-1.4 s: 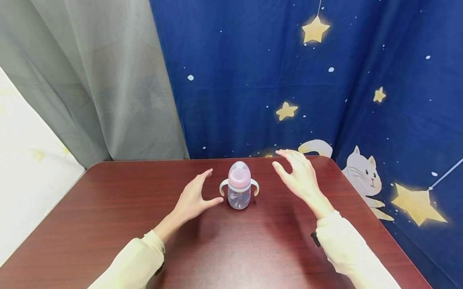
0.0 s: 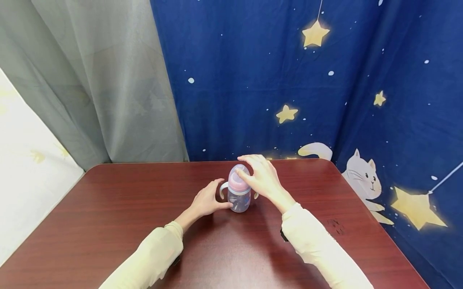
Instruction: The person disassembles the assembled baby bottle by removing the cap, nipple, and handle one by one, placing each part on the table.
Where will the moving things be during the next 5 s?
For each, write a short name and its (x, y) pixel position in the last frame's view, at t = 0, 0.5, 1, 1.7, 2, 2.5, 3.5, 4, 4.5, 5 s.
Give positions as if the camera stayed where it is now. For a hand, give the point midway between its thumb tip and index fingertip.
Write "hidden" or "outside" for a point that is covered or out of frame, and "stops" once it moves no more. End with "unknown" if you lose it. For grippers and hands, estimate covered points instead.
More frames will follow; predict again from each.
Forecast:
clear baby bottle with white handles: (239, 201) (240, 201) (240, 201) (239, 201) (240, 201) (242, 202) (237, 196) (234, 195) (230, 196) (228, 198)
clear dome-shaped bottle cap: (239, 173) (240, 173) (240, 173) (239, 173) (239, 173) (243, 174) (251, 170) (253, 171) (256, 174) (258, 180)
pink screw collar with nipple: (239, 184) (239, 185) (238, 185) (238, 185) (238, 185) (241, 185) (245, 179) (246, 179) (247, 181) (249, 186)
right hand: (233, 165) (231, 169) (231, 171) (231, 173) (231, 174) (234, 175) (243, 170) (248, 171) (250, 174) (253, 182)

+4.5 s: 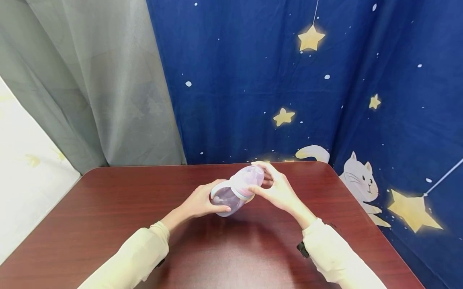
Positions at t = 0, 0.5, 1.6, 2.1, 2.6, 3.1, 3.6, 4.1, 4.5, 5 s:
clear baby bottle with white handles: (227, 199) (225, 201) (223, 203) (224, 205) (224, 206) (226, 211) (227, 215) (227, 219) stops
clear dome-shaped bottle cap: (252, 177) (255, 183) (259, 192) (259, 194) (260, 199) (259, 207) (261, 213) (264, 216) stops
pink screw collar with nipple: (244, 184) (246, 189) (247, 195) (248, 196) (249, 200) (251, 207) (252, 213) (254, 216) stops
left hand: (226, 197) (224, 200) (221, 202) (222, 203) (222, 205) (224, 210) (224, 217) stops
right hand: (247, 176) (250, 184) (249, 195) (249, 196) (246, 202) (243, 209) (246, 213) (249, 218) stops

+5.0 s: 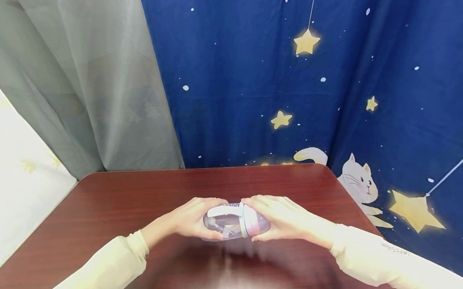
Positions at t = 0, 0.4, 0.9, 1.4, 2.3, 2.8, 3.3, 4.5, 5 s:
clear baby bottle with white handles: (225, 222) (228, 225) (206, 215) (203, 214) (198, 213) stops
clear dome-shaped bottle cap: (260, 221) (266, 224) (283, 208) (286, 206) (299, 194) (310, 187) (315, 187) (310, 195) (307, 198)
pink screw collar with nipple: (252, 221) (256, 224) (234, 206) (232, 205) (227, 203) stops
left hand: (222, 222) (224, 225) (204, 214) (201, 214) (195, 213) stops
right hand: (244, 220) (249, 224) (265, 208) (269, 205) (282, 194) (297, 188) (302, 189) (300, 200) (297, 203)

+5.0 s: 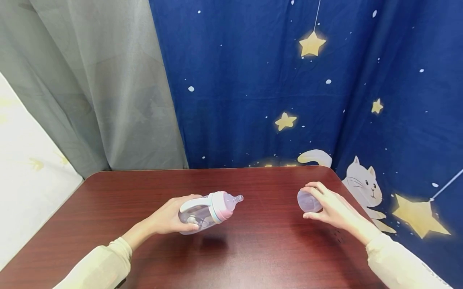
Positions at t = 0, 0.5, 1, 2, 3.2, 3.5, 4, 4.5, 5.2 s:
clear dome-shaped bottle cap: (309, 201) (309, 204) (309, 212) (306, 217) (304, 215) (305, 215) (310, 215) stops
right hand: (299, 205) (300, 209) (299, 217) (298, 225) (296, 225) (295, 223) (293, 216) (285, 209) (270, 203)

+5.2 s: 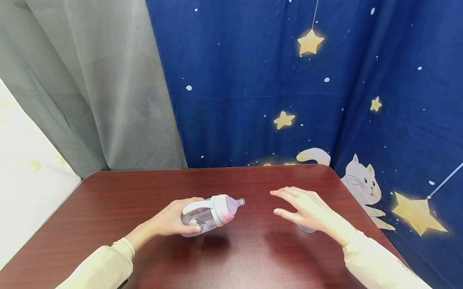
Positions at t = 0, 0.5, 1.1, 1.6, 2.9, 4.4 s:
clear baby bottle with white handles: (202, 217) (205, 218) (206, 218) (208, 217) (212, 219) (217, 225)
pink screw collar with nipple: (229, 208) (231, 209) (232, 209) (235, 209) (238, 211) (246, 218)
left hand: (199, 218) (202, 219) (203, 218) (205, 218) (209, 219) (216, 226)
right hand: (269, 204) (259, 196) (248, 197) (239, 199) (229, 211) (236, 221)

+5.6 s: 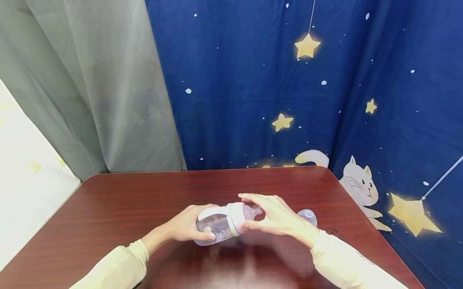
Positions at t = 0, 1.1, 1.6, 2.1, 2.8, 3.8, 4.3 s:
right hand: (236, 211) (236, 221) (237, 219) (237, 215) (238, 217) (238, 221) (238, 217)

